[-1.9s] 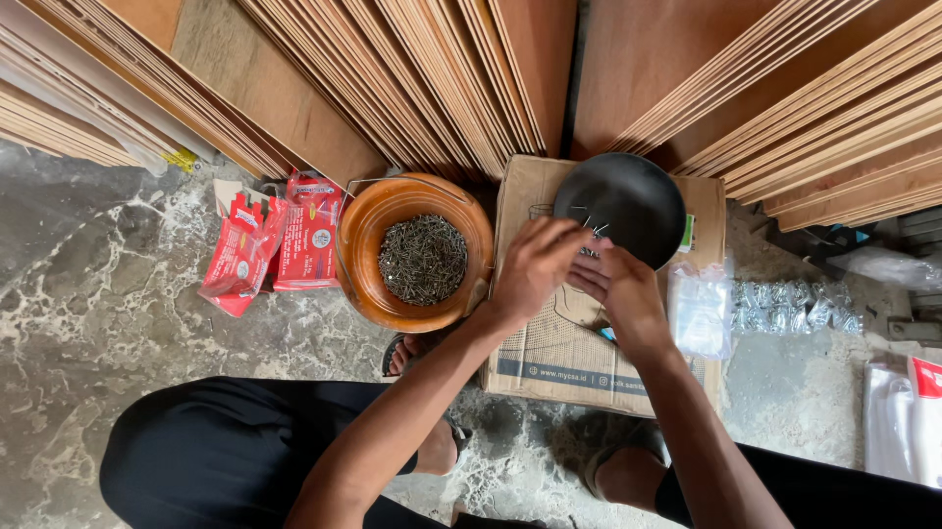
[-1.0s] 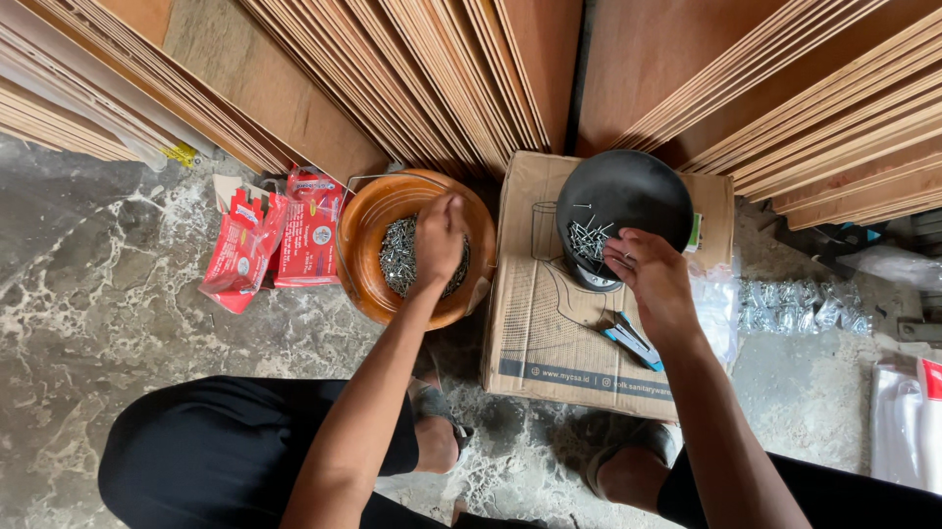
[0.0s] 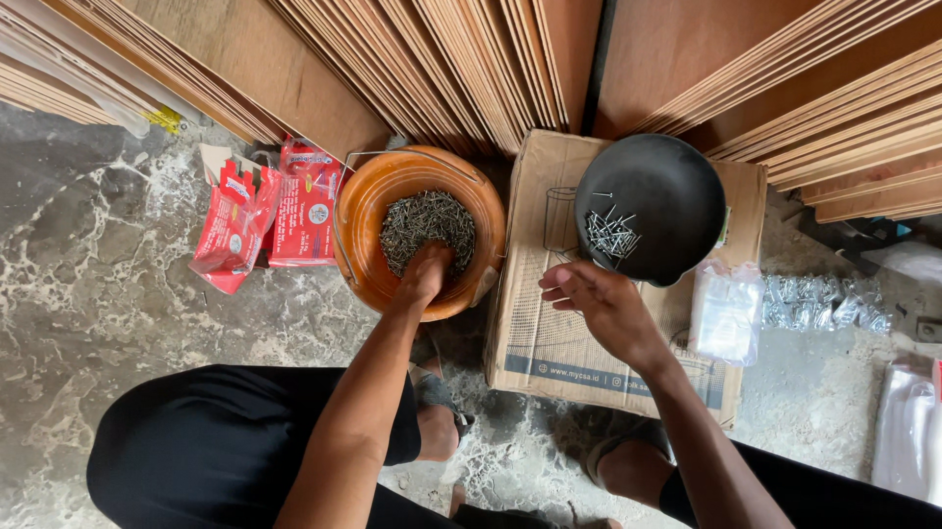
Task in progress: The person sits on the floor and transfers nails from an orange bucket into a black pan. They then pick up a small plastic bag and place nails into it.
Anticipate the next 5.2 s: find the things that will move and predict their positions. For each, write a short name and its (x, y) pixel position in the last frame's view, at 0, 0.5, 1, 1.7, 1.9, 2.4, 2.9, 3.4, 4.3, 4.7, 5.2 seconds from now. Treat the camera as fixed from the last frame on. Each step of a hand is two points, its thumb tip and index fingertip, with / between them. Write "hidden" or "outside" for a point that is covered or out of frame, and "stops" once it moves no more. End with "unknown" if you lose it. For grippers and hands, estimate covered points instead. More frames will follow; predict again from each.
small bunch of steel nails: hidden hidden hidden (479, 207) (558, 209) (626, 233) (634, 247) hidden hidden hidden hidden
left hand: (447, 275)/(453, 263) (452, 278)/(453, 272) (435, 261)/(442, 252) (496, 212)/(495, 210) (556, 215)/(556, 213) (619, 248)/(622, 240) (456, 224)/(458, 222) (440, 268)/(449, 252) (446, 278)/(450, 273) (438, 279)/(448, 265) (448, 245)/(452, 244)
right hand: (561, 275)/(544, 277) (560, 283)/(543, 285) (565, 285)/(547, 285) (560, 292)/(547, 289) (582, 267)/(570, 252) (656, 232)/(621, 235) (654, 233)/(640, 226) (589, 262)/(578, 247) (556, 295)/(539, 282) (560, 295)/(544, 283) (566, 301)/(549, 287)

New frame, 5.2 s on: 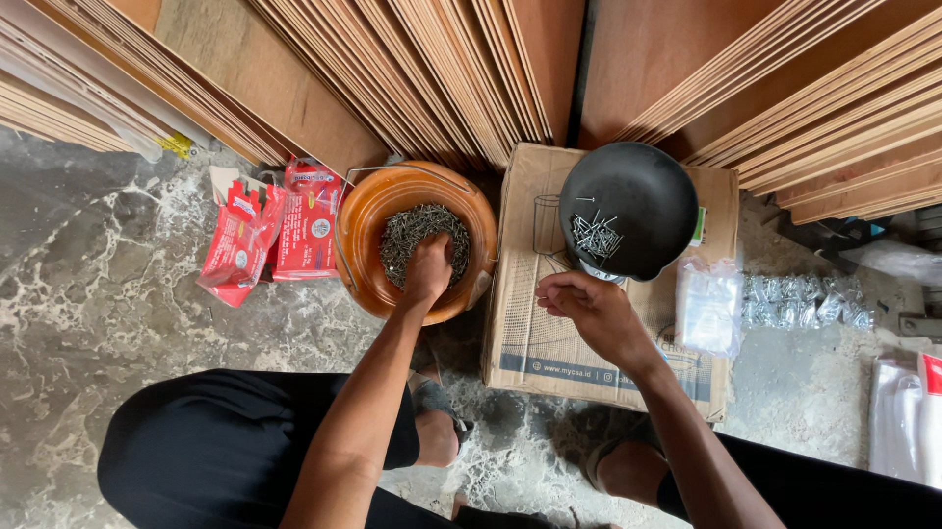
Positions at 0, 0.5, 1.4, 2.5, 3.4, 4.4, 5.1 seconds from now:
small bunch of steel nails: hidden hidden (448, 221) (611, 243) hidden hidden hidden
left hand: (445, 254)/(448, 253) (436, 265)/(440, 258) (449, 230)/(457, 222) (454, 232)/(458, 230) (440, 292)/(448, 285) (432, 267)/(437, 262) (440, 275)/(443, 279)
right hand: (554, 294)/(538, 282) (555, 300)/(540, 288) (560, 300)/(544, 286) (609, 237)/(606, 225) (554, 304)/(527, 285) (546, 305)/(526, 295) (539, 309)/(518, 296)

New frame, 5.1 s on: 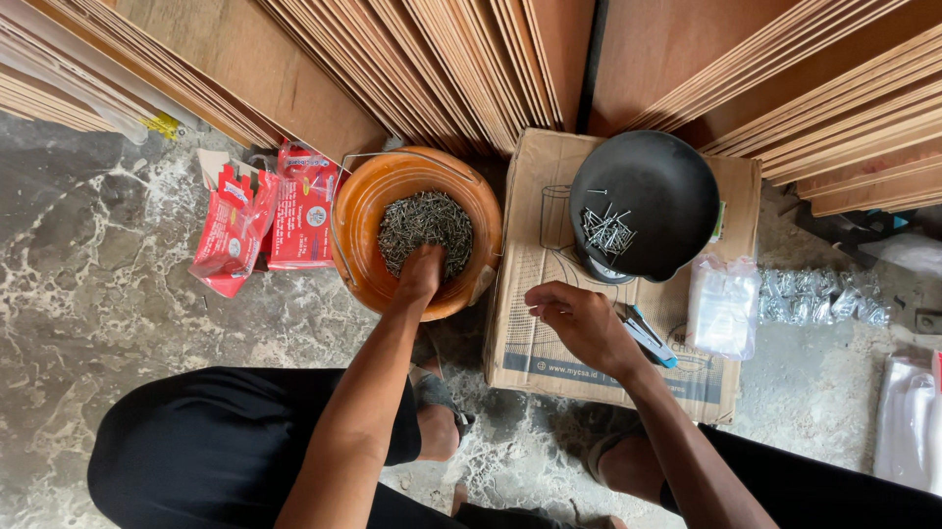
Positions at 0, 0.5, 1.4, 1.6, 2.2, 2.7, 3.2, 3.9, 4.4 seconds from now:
small bunch of steel nails: hidden hidden (462, 221) (526, 201) (626, 240) (643, 234) hidden hidden hidden
left hand: (440, 266)/(444, 270) (435, 273)/(437, 274) (466, 232)/(470, 229) (530, 208)/(537, 200) (595, 216)/(600, 199) (456, 247)/(460, 242) (440, 269)/(448, 249) (449, 278)/(453, 262) (439, 275)/(448, 250)
right hand: (546, 311)/(524, 297) (544, 312)/(523, 298) (553, 315)/(529, 300) (578, 281)/(562, 269) (659, 218)/(620, 223) (660, 202)/(634, 209) (623, 214)/(608, 211) (521, 314)/(506, 305) (526, 312)/(512, 304)

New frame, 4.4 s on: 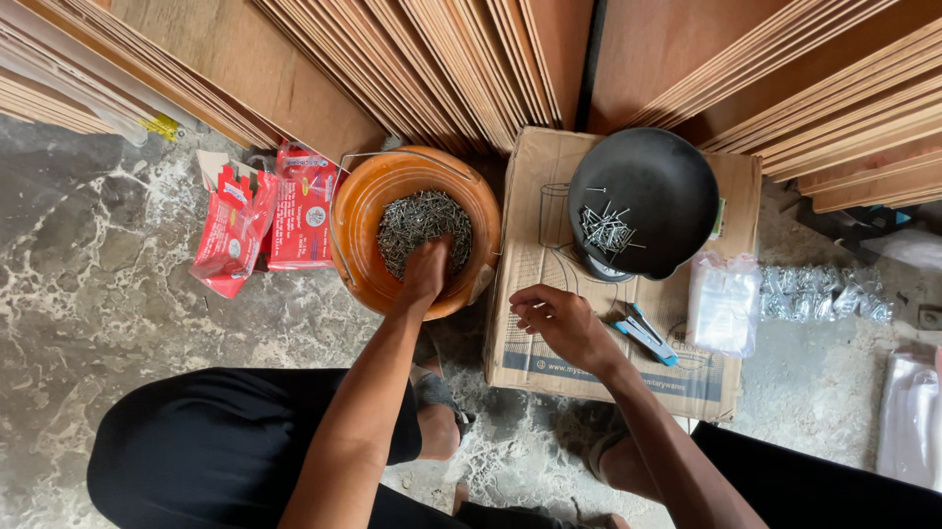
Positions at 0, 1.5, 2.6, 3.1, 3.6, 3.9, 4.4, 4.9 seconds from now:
small bunch of steel nails: hidden hidden hidden hidden hidden (446, 208) (636, 242) (646, 252)
left hand: (439, 275)/(448, 249) (526, 178)/(528, 174) (447, 273)/(452, 263) (447, 270)/(454, 260) (437, 266)/(447, 253) (454, 233)/(458, 215) (627, 246)/(634, 245) (489, 202)/(491, 205)
right hand: (525, 311)/(511, 303) (669, 222)/(638, 224) (535, 297)/(524, 294) (536, 302)/(522, 296) (542, 303)/(527, 295) (568, 293)/(551, 282) (663, 221)/(623, 228) (672, 219)/(645, 219)

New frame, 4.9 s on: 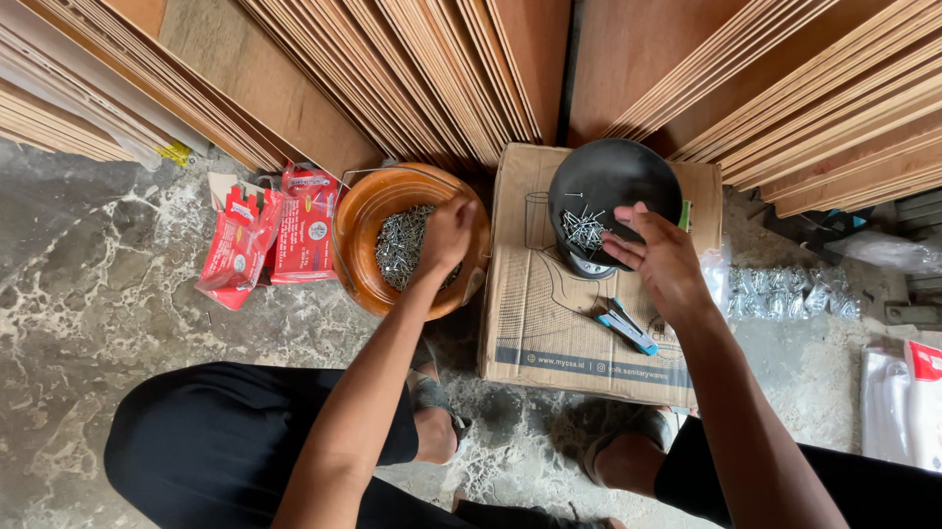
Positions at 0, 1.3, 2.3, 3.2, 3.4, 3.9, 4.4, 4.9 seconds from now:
small bunch of steel nails: hidden hidden (427, 238) (618, 227) (623, 227) hidden hidden hidden
left hand: (479, 207)/(481, 211) (443, 282)/(448, 280) (431, 264)/(435, 250) (613, 234)/(615, 222) (563, 186)/(564, 186) (438, 276)/(445, 267) (438, 285)/(446, 271) (445, 288)/(450, 281)
right hand: (637, 207)/(616, 211) (527, 301)/(514, 294) (533, 302)/(520, 295) (634, 200)/(606, 207) (639, 199)/(618, 205) (579, 237)/(562, 240) (519, 299)/(508, 288) (519, 298)/(506, 290)

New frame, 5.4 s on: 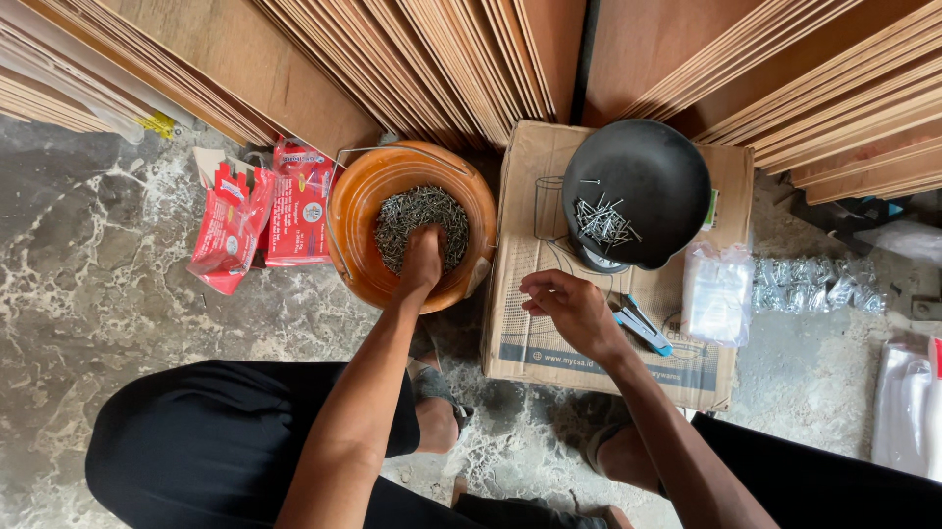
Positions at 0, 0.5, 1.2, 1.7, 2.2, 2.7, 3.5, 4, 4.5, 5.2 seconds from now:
small bunch of steel nails: hidden (579, 205) (620, 226) hidden hidden hidden hidden hidden hidden hidden
small bunch of steel nails: hidden hidden hidden hidden hidden hidden (509, 179) (604, 222) (607, 223) hidden
left hand: (435, 258)/(441, 251) (560, 208)/(579, 206) (457, 220)/(459, 208) (437, 263)/(445, 251) (443, 271)/(449, 261) (442, 268)/(446, 262) (504, 186)/(514, 178) (595, 231)/(618, 211) (459, 223)/(468, 219) (441, 269)/(445, 259)
right hand: (536, 291)/(522, 281) (595, 213)/(568, 212) (645, 195)/(621, 202) (554, 249)/(543, 247) (514, 287)/(504, 282) (522, 287)/(510, 282) (544, 266)/(531, 254) (641, 196)/(609, 205) (628, 200)/(612, 197) (527, 283)/(516, 275)

